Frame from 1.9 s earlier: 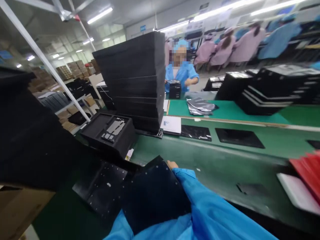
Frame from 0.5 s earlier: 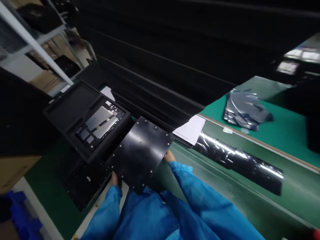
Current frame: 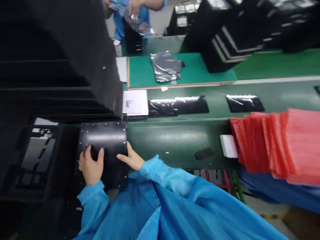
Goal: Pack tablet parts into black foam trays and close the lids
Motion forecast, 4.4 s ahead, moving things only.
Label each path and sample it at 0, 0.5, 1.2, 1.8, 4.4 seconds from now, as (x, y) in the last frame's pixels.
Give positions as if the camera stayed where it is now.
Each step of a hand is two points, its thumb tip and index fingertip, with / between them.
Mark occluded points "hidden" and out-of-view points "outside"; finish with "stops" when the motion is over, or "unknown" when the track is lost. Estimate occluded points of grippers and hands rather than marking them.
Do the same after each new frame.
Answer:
black hinged fixture with screws: (104, 153) (174, 149) (170, 145) (171, 147) (162, 149)
flat dark pry tool: (204, 154) (204, 154) (188, 145) (192, 148) hidden
left hand: (103, 150)/(93, 146) (188, 147)/(183, 144) (206, 163)/(188, 147) (204, 165)/(188, 148) (133, 182)/(136, 175)
right hand: (121, 155)/(123, 139) (207, 155)/(203, 143) (203, 153)/(201, 147) (205, 155)/(200, 150) unknown

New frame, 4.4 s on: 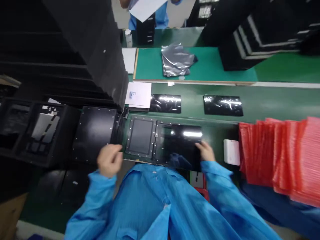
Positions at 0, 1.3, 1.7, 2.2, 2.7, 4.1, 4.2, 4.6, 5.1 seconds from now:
black hinged fixture with screws: (156, 141) (156, 141) (156, 141) (155, 140) (167, 144) hidden hidden hidden hidden
black hinged fixture with screws: (95, 135) (95, 135) (95, 135) (95, 135) (95, 135) (172, 143) (171, 143) (170, 141) (154, 140)
flat dark pry tool: hidden hidden hidden (194, 142) (194, 142) (194, 142) (194, 141) (188, 144) (202, 147)
left hand: (110, 156)/(115, 150) (171, 120)/(167, 113) (174, 160)/(178, 157) (140, 133)/(134, 128) (183, 172)/(180, 167) (187, 150)/(180, 139) (196, 156)/(185, 140) (202, 158)/(187, 139) unknown

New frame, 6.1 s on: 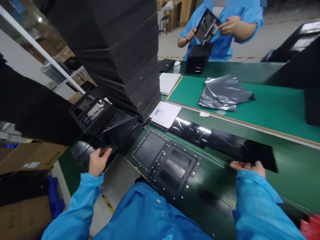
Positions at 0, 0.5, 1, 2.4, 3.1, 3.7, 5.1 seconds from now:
black hinged fixture with screws and small sticker: (122, 130) (122, 130) (122, 130) (122, 130) (122, 130) (122, 130) (167, 165)
glossy black tablet screen: hidden hidden (169, 166) (181, 166) (182, 166) (171, 162) hidden
left hand: (112, 147)/(111, 147) (84, 107)/(85, 105) unknown

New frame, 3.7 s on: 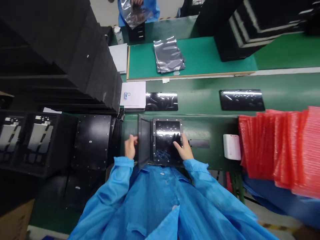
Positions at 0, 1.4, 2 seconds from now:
black hinged fixture with screws and small sticker: (91, 142) (165, 144) (176, 138)
flat dark pry tool: (199, 143) (199, 143) (190, 141)
left hand: (135, 135)/(140, 137) (151, 136)/(148, 134) (205, 154)/(192, 135)
right hand: (173, 141)/(177, 133) (174, 138)/(174, 134) (208, 144)/(206, 137)

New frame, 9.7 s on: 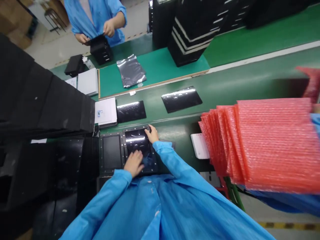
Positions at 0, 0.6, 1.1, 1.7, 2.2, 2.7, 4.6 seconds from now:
black hinged fixture with screws and small sticker: (125, 151) (125, 151) (123, 152) (128, 157) (138, 153) (136, 154) (116, 162)
black hinged fixture with screws: (67, 163) (67, 163) (67, 163) (67, 163) (67, 163) (67, 163) (106, 163)
glossy black tablet screen: (139, 149) (130, 149) (128, 152) hidden hidden hidden hidden
left hand: (140, 160)/(140, 152) (128, 174)/(133, 167) (96, 155)/(94, 152) (122, 180)/(125, 174) (129, 178)/(125, 171) (123, 178)/(123, 175) (83, 171)/(83, 166)
right hand: (145, 130)/(147, 124) (127, 138)/(124, 135) (129, 180)/(127, 169) (128, 158)/(133, 166) (145, 137)/(146, 134) (139, 130)/(141, 131) unknown

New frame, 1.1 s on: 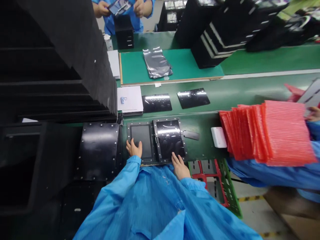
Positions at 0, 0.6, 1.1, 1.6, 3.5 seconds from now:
black hinged fixture with screws and small sticker: (155, 141) (172, 145) (180, 140) (178, 142) (180, 146)
black hinged fixture with screws: (98, 151) (98, 151) (98, 151) (98, 151) (147, 151)
left hand: (136, 142)/(131, 139) (187, 164)/(184, 159) (181, 164)/(173, 158) (172, 164)/(168, 162) (137, 157)/(131, 152)
right hand: (177, 167)/(169, 157) (187, 143)/(187, 152) (195, 124)/(192, 122) (186, 117)/(183, 120) unknown

